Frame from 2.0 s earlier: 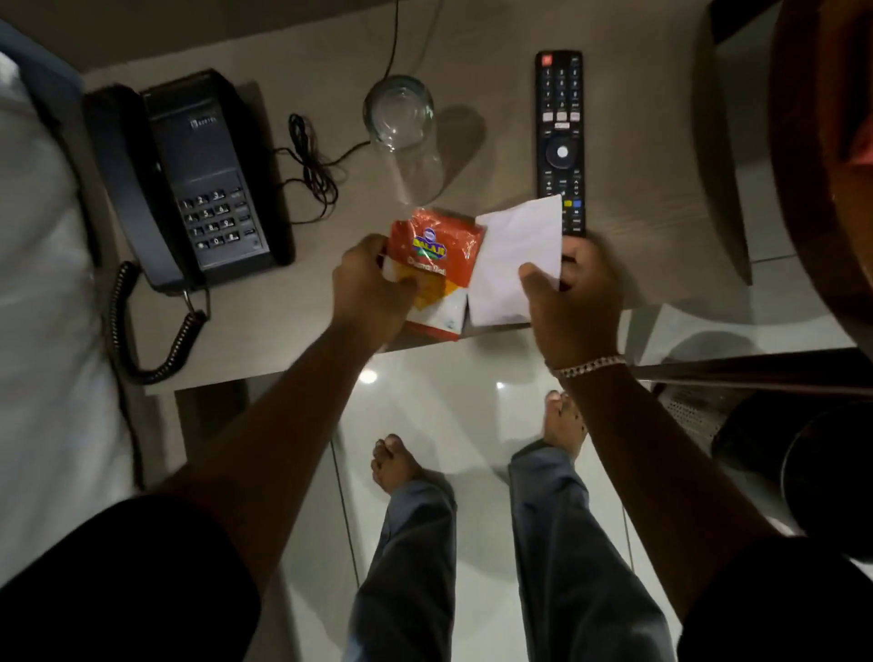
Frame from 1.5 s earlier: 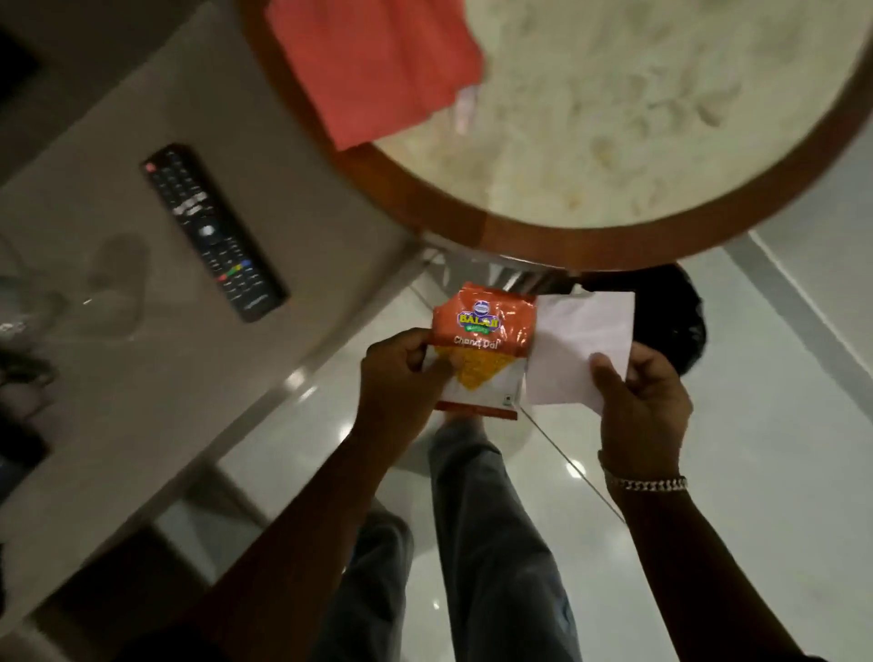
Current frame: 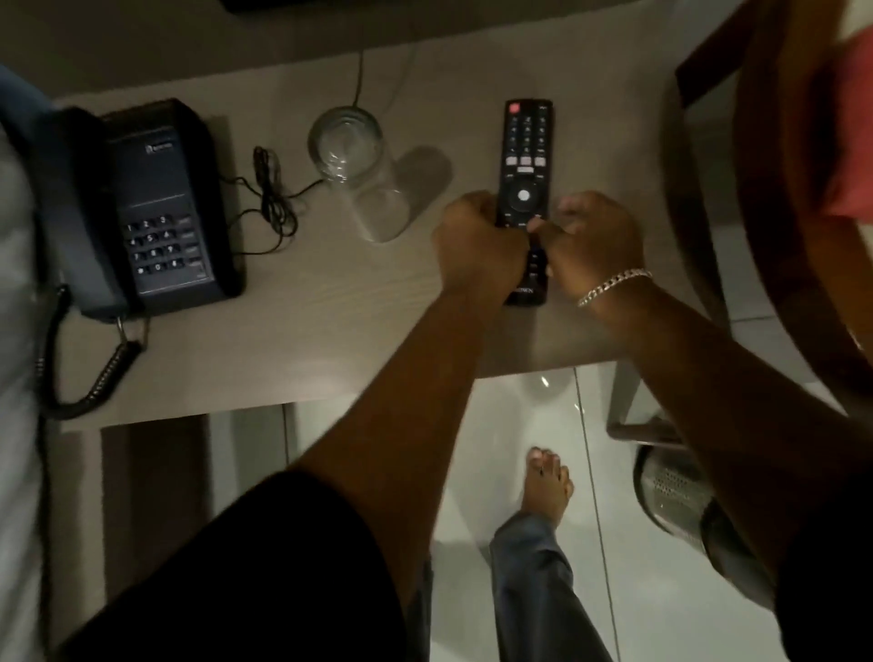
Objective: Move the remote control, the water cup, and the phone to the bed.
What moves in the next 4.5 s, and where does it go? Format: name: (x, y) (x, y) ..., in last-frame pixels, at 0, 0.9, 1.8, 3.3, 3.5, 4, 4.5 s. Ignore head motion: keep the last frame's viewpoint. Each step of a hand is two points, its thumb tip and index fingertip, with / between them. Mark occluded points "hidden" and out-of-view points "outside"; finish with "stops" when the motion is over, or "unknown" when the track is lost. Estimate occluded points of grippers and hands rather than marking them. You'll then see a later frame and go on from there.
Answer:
black remote control: (524, 201) outside outside stops
clear drinking glass: (360, 173) (360, 173) (360, 173) outside outside outside outside
left hand: (507, 229)/(518, 221) outside outside unknown
right hand: (534, 222)/(550, 213) outside outside unknown

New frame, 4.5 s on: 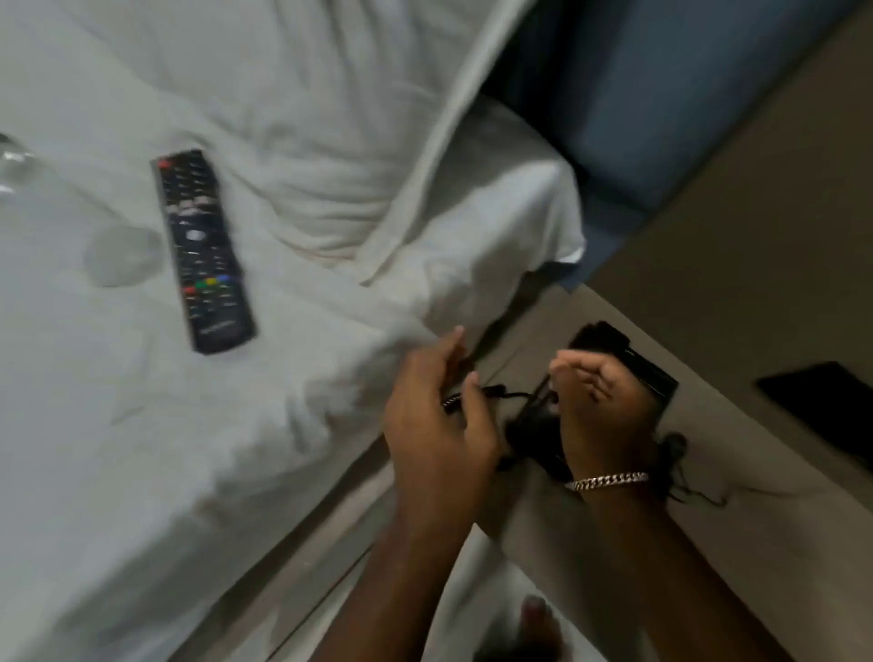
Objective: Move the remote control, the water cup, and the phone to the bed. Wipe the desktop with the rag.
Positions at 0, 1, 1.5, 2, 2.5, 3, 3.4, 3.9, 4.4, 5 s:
black desk telephone: (589, 399) (510, 420) outside outside hidden hidden hidden hidden hidden hidden
left hand: (470, 374)/(462, 326) (503, 430)/(421, 344) outside outside (798, 603)/(807, 558) outside outside (835, 612)/(822, 539) (851, 607)/(832, 525) (857, 615)/(834, 526)
right hand: (558, 368)/(558, 358) (554, 412)/(568, 373) (36, 384)/(82, 337) (137, 361)/(145, 343) (872, 643)/(867, 621) outside outside outside outside outside

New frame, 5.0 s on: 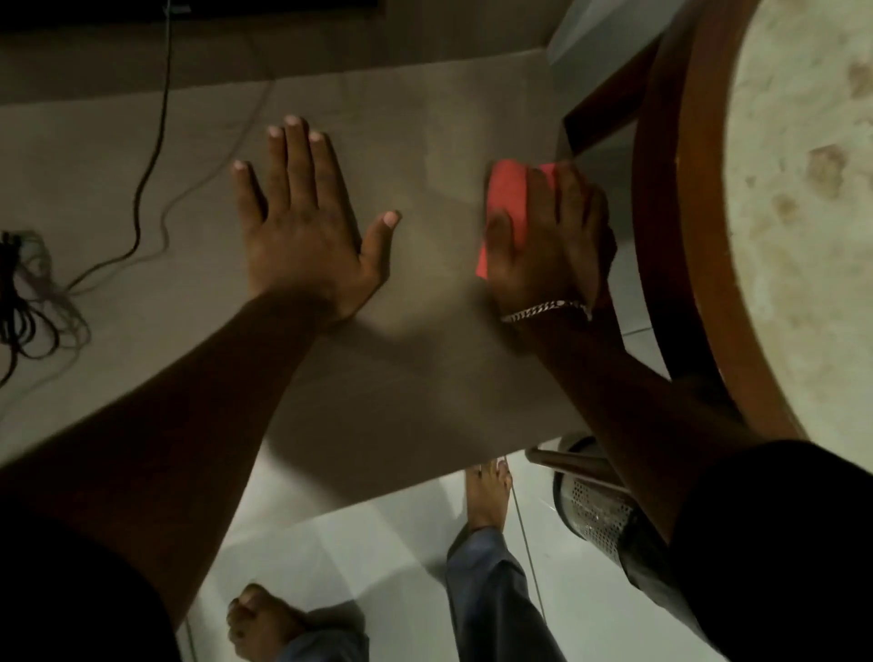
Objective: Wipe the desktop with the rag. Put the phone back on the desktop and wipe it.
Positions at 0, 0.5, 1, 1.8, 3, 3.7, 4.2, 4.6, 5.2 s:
red rag: (525, 222) (513, 397) (332, 164) outside outside (153, 467) outside stops
left hand: (389, 206)/(308, 132) (322, 256)/(249, 179) (198, 200)/(70, 138) outside outside outside unknown
right hand: (496, 217)/(533, 176) (476, 391)/(518, 335) (299, 154)/(347, 110) outside outside (73, 477)/(109, 402) unknown

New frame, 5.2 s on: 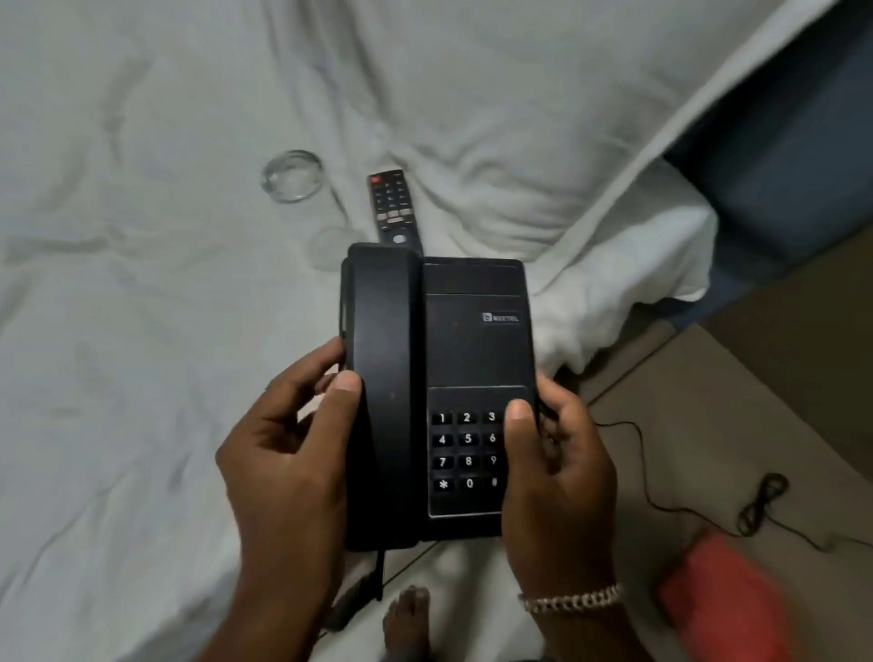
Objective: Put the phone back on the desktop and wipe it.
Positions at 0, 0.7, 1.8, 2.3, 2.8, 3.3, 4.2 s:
black desk telephone: (439, 396) (719, 437) (708, 429) stops
red rag: (727, 605) (727, 605) (775, 429) (718, 448) (716, 455) (709, 368) (483, 322)
left hand: (344, 383)/(347, 343) (693, 404)/(697, 386) (671, 478)/(664, 390) (669, 475)/(661, 388) (671, 474)/(660, 386) (665, 476)/(658, 386) (404, 273)/(403, 261)
right hand: (517, 402)/(524, 368) (735, 469)/(751, 465) (747, 408)/(786, 389) (699, 437)/(728, 414) (688, 455)/(703, 428) (708, 354)/(723, 344) (473, 296)/(486, 266)

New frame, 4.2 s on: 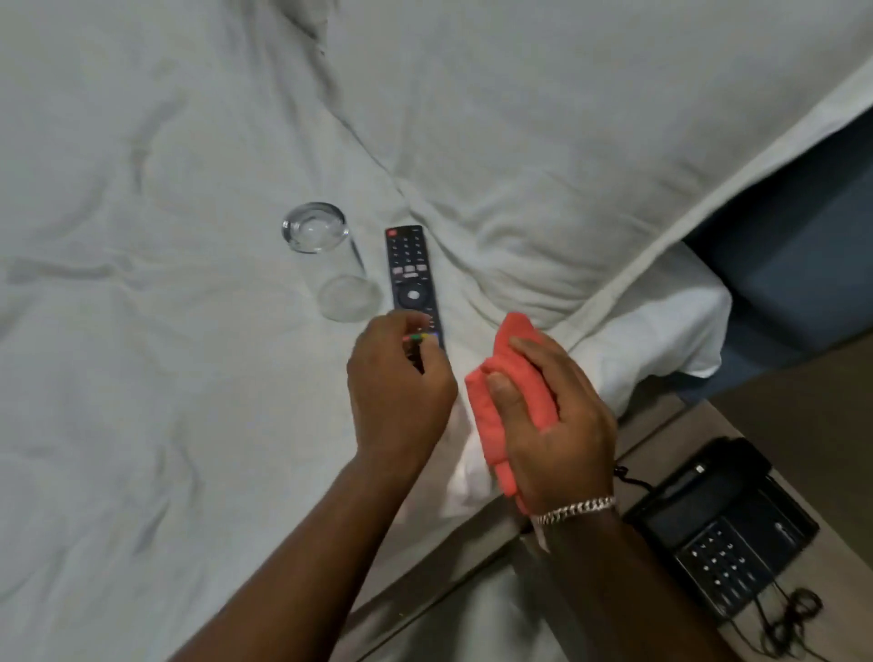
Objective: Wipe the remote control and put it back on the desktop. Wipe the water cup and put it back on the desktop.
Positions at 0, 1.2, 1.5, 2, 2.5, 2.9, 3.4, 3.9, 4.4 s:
black remote control: (415, 300) outside outside outside outside outside stops
clear drinking glass: (331, 261) (331, 261) (331, 261) (331, 261) (331, 261) (331, 261) (331, 261) (331, 261) (464, 301)
red rag: (511, 403) outside outside outside outside outside (822, 622) (427, 327) (594, 324)
left hand: (427, 336)/(427, 323) outside outside outside outside outside (618, 516)/(647, 510) (325, 275)/(268, 245) (470, 296)/(475, 270)
right hand: (498, 369)/(514, 338) outside outside outside outside outside (806, 646)/(787, 584) (427, 357)/(421, 305) (554, 325)/(607, 251)

